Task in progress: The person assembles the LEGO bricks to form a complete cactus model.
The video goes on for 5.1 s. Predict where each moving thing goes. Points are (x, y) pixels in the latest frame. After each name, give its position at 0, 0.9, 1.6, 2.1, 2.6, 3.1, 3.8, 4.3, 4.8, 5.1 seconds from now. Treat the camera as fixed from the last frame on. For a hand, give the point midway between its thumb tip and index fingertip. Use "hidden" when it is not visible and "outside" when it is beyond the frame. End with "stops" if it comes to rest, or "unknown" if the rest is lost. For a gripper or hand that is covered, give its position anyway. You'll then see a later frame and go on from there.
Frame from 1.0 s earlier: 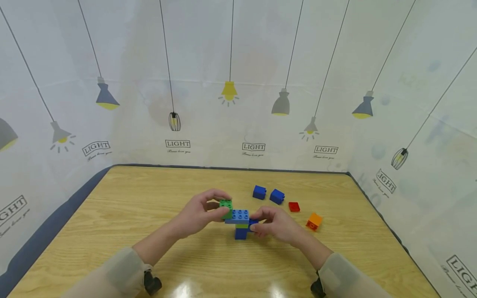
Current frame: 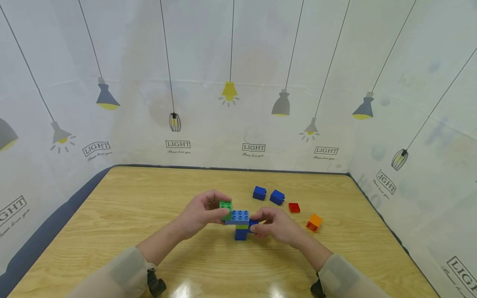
flat red LEGO brick: (294, 208) (294, 208) (294, 208) (294, 208) (294, 208) (294, 208) (294, 207) (295, 200) (287, 199) (282, 204)
right hand: (251, 220) (250, 220) (251, 220) (273, 210) (294, 200) (295, 200) (291, 204) (291, 199) (281, 195) (278, 202)

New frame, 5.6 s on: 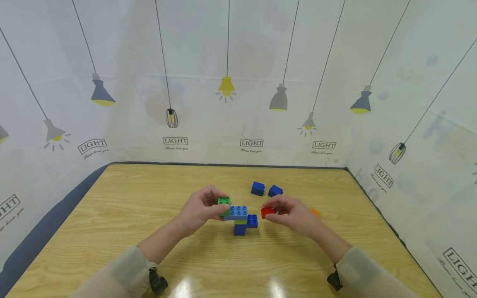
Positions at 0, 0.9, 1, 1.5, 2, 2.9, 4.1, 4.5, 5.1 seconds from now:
flat red LEGO brick: (267, 212) (256, 217) stops
right hand: (265, 210) (253, 214) (254, 214) (255, 215) (254, 215) (254, 215) (303, 198) (309, 207) (307, 213)

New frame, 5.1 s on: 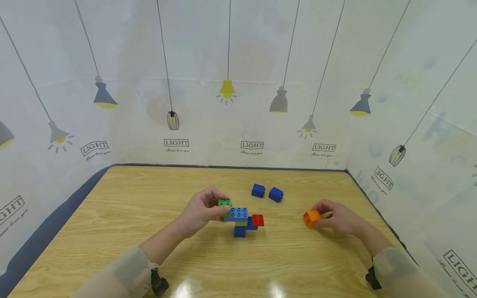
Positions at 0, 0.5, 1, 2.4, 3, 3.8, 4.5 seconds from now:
orange LEGO brick: (312, 218) (299, 212) (282, 215) (264, 214) stops
right hand: (308, 215) (295, 207) (278, 208) (259, 205) stops

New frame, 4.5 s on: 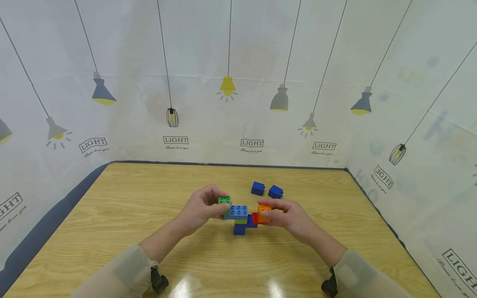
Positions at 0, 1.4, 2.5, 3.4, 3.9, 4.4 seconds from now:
right hand: (260, 204) (261, 204) (283, 186) (276, 189) (278, 188) (273, 180)

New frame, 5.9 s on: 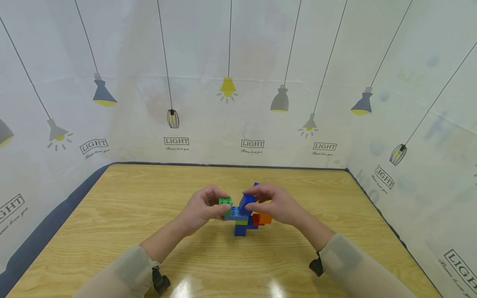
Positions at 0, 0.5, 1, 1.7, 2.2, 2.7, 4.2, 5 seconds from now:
right hand: (245, 198) (242, 198) (240, 199) (241, 200) (242, 200) (241, 199) (271, 185) (262, 185)

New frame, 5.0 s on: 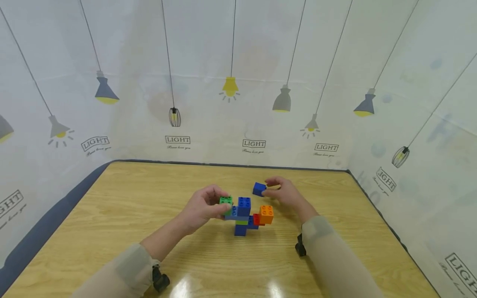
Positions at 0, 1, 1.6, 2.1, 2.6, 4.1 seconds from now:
dark blue square LEGO brick: (259, 190) (264, 188) (268, 184) (264, 186) (255, 194) (245, 196)
right hand: (263, 185) (266, 185) (269, 180) (263, 182) (253, 186) (243, 188)

